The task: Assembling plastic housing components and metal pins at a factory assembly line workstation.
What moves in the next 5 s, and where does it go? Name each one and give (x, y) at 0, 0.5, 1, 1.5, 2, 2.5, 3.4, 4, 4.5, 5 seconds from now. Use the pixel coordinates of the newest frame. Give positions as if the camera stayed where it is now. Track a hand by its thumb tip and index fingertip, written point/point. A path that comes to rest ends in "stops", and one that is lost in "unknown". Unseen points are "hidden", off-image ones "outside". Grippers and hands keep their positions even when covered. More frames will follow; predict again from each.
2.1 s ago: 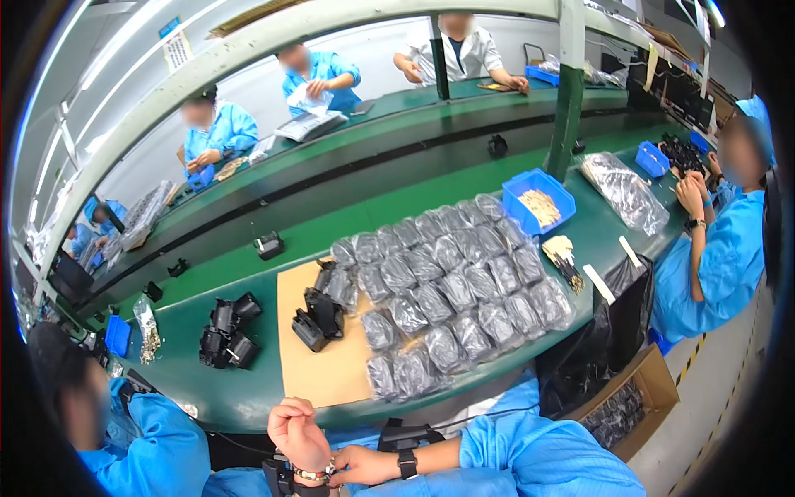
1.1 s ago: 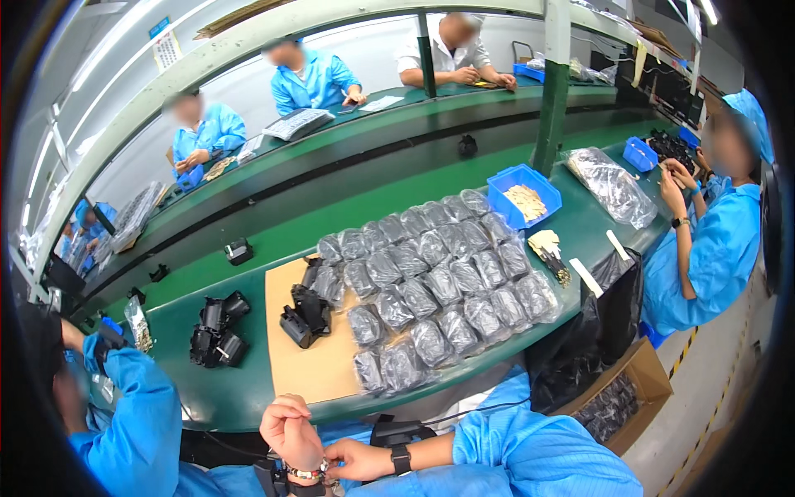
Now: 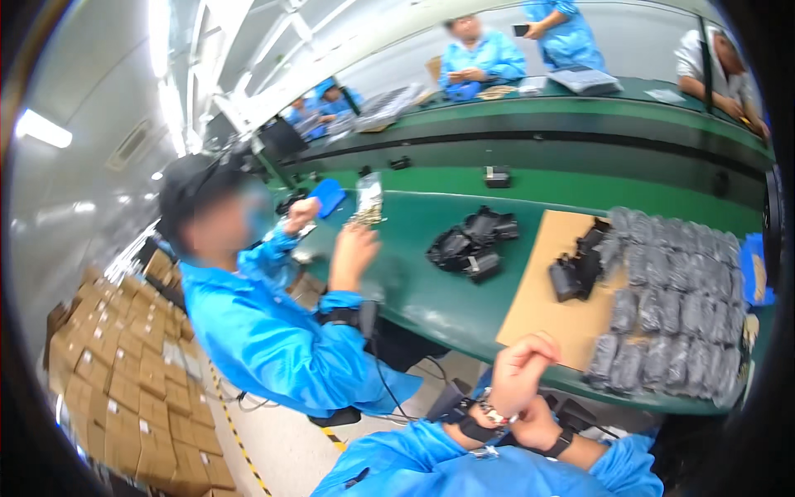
left hand: (547, 355)/(550, 357) (532, 353)/(534, 355) (525, 340)/(527, 342) (516, 358)/(516, 363) (528, 362)/(525, 366) (531, 341)/(529, 343) (563, 363)/(585, 356) (661, 387)/(706, 325) (687, 344)/(707, 311) (701, 296)/(716, 247)
right hand: (501, 421)/(495, 408) (493, 427)/(489, 414) (497, 425)/(490, 412) (473, 430)/(463, 417) (475, 428)/(468, 421) (481, 419)/(474, 410) (570, 398)/(570, 390) (621, 294)/(619, 261) (604, 299)/(600, 273) (668, 208)/(672, 194)

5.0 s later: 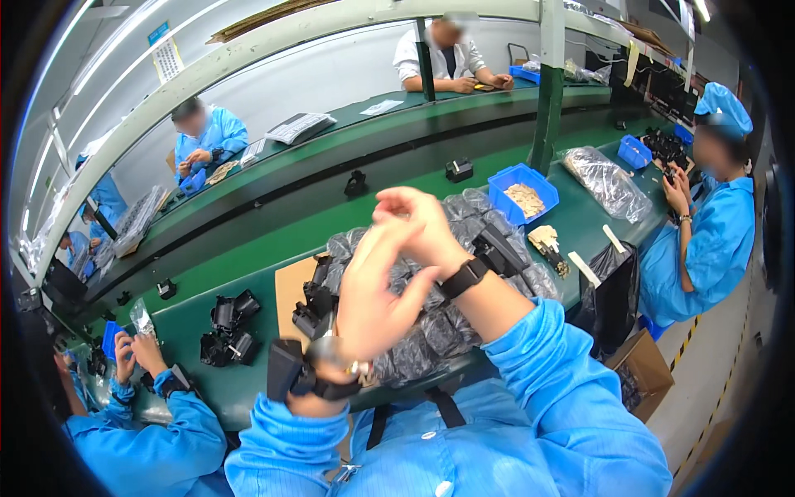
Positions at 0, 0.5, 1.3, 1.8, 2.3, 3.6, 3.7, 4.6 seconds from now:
clear plastic bag / bunch of bags: (335, 281) (335, 281) (335, 281) (335, 281) (345, 287) (316, 266) (303, 270) (326, 278)
left hand: (431, 273)/(418, 228) (464, 331)/(455, 320) (447, 342)/(439, 336) (430, 346)/(421, 337) (345, 325)/(316, 283) (278, 249)/(283, 245) (278, 248)/(285, 244) (314, 262)/(320, 261)
right hand: (376, 216)/(378, 201) (391, 198)/(389, 189) (383, 246)/(380, 229) (364, 270)/(355, 258) (354, 287)/(336, 267) (335, 245)/(348, 234) (343, 256)/(357, 248) (331, 267)/(324, 264)

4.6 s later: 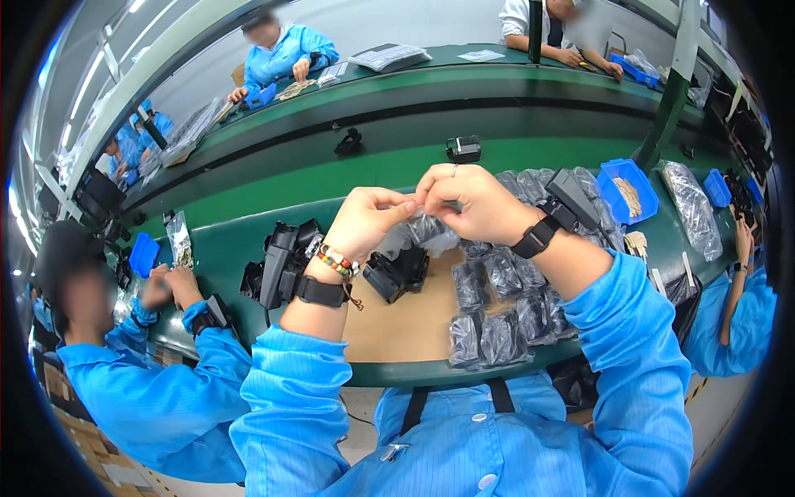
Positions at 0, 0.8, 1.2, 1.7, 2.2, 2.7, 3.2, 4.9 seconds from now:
clear plastic bag / bunch of bags: (429, 229) (404, 214) (348, 185) (345, 255) (357, 260) (350, 245) (393, 270) (387, 240)
black plastic housing: hidden (409, 238) (435, 307) stops
bagged black housing: (469, 235) (469, 235) (469, 235) (469, 235) (471, 234) (472, 234) (444, 228) (426, 209)
bagged black housing: (470, 285) (470, 285) (470, 285) (470, 285) (470, 285) (470, 285) (470, 285) (462, 252)
left hand: (417, 205)/(420, 205) (420, 206)/(414, 155) (291, 137)/(302, 159) (354, 241)/(344, 220) (372, 244)/(365, 234) (343, 223)/(344, 210) (406, 217)/(404, 204) (405, 204)/(401, 192)
right hand: (439, 217)/(434, 212) (401, 172)/(403, 170) (457, 182)/(455, 175) (420, 367)/(420, 334) (463, 227)/(462, 223) (476, 225)/(484, 223) (461, 199)/(461, 200) (476, 237)/(470, 230)

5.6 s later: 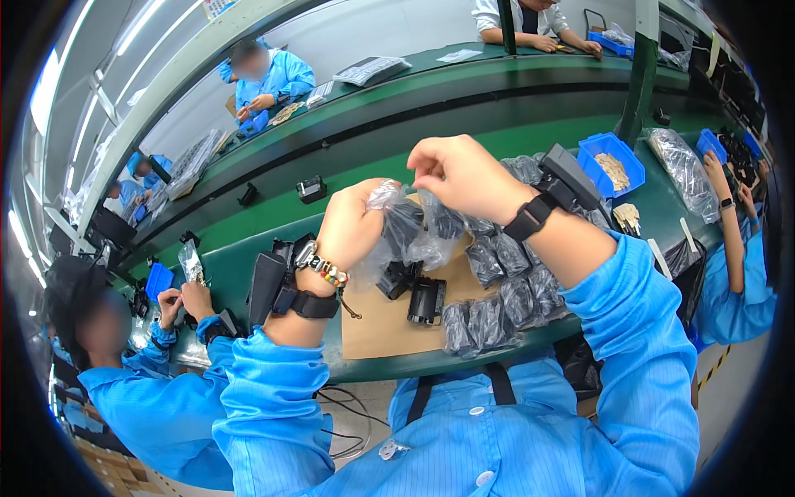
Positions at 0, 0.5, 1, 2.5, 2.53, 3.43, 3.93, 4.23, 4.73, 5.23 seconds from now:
clear plastic bag / bunch of bags: (373, 248) (380, 254) (386, 251) (392, 250) (395, 248) (394, 230) (407, 252) (407, 234) (384, 205) (393, 216)
bagged black housing: (439, 226) (421, 243) (456, 272) stops
bagged black housing: (476, 221) (476, 221) (476, 221) (476, 221) (476, 221) (462, 229) (461, 217) (448, 208) (440, 190) hidden
left hand: (382, 201)/(392, 190) (409, 209)/(411, 204) (405, 208)/(401, 178) (414, 197)/(412, 182) (414, 197)/(412, 185) (399, 185)/(401, 180) (435, 211)/(436, 196) (426, 196)/(423, 189) (397, 156)/(398, 154) (396, 153)/(401, 169)
right hand: (423, 179)/(416, 169) (417, 202)/(410, 179) (415, 201)/(407, 194) (420, 180)/(409, 167) (423, 182)/(412, 168) (482, 218)/(477, 214) (459, 195)/(448, 177) (461, 174)/(462, 164) (474, 202)/(464, 199) (478, 190)/(474, 185)

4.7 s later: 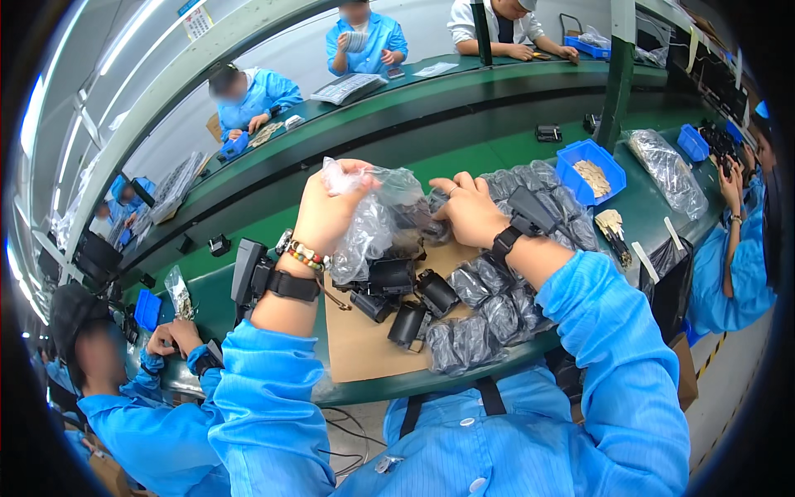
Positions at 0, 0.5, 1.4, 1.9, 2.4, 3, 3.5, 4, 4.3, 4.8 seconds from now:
clear plastic bag / bunch of bags: (363, 230) (372, 240) (386, 251) (381, 238) (387, 259) (384, 258) (385, 248) (376, 250) (397, 259) (399, 270)
bagged black housing: (440, 204) (439, 204) (422, 211) (411, 214) hidden hidden hidden hidden hidden hidden
bagged black housing: hidden hidden hidden (446, 219) (455, 190) (443, 206) hidden hidden hidden hidden
bagged black housing: hidden hidden hidden hidden hidden hidden (478, 227) (436, 190) (423, 180) (436, 197)
left hand: (373, 180)/(374, 178) (372, 177)/(377, 192) (397, 187)/(403, 189) (377, 186)/(376, 187) (420, 211)/(408, 211) (407, 195)/(404, 194) (396, 193)/(377, 202) (371, 182)/(371, 177) (392, 168)/(400, 195) (418, 203)/(411, 216)
right hand: (454, 219)/(444, 217) (458, 207)/(453, 202) (418, 208)/(415, 202) (446, 243)/(438, 221) (458, 190)/(442, 176) (467, 207)/(450, 187) (474, 230)/(461, 217) (460, 178)/(454, 175) (454, 164)/(449, 163) unknown

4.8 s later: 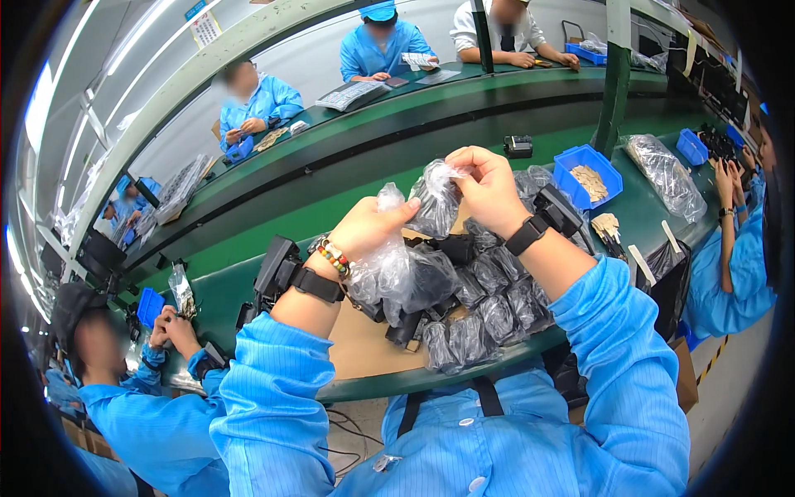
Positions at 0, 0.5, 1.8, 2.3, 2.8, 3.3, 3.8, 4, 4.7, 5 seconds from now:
clear plastic bag / bunch of bags: (397, 271) (386, 254) (414, 277) (394, 231) (355, 207) (371, 227) (378, 230) (389, 216) (369, 199) (376, 209)
bagged black housing: (434, 201) (454, 249) hidden hidden hidden hidden hidden hidden hidden hidden
bagged black housing: (468, 287) (464, 283) (458, 212) (438, 288) hidden hidden hidden hidden hidden hidden
bagged black housing: (439, 347) (439, 347) (439, 347) (439, 347) (441, 321) (450, 247) (439, 252) (435, 284) hidden hidden
bagged black housing: (470, 340) (470, 340) (470, 340) (470, 340) (470, 340) (470, 340) (470, 340) (472, 338) (477, 206) (465, 209)
left hand: (416, 207)/(410, 219) (398, 202)/(391, 207) (450, 225)/(443, 210) (395, 179)/(389, 182) (331, 183)/(337, 186) (435, 259)/(427, 230) (417, 221)/(415, 213) (403, 200)/(399, 195) (395, 216)/(395, 208) (441, 226)/(434, 208)

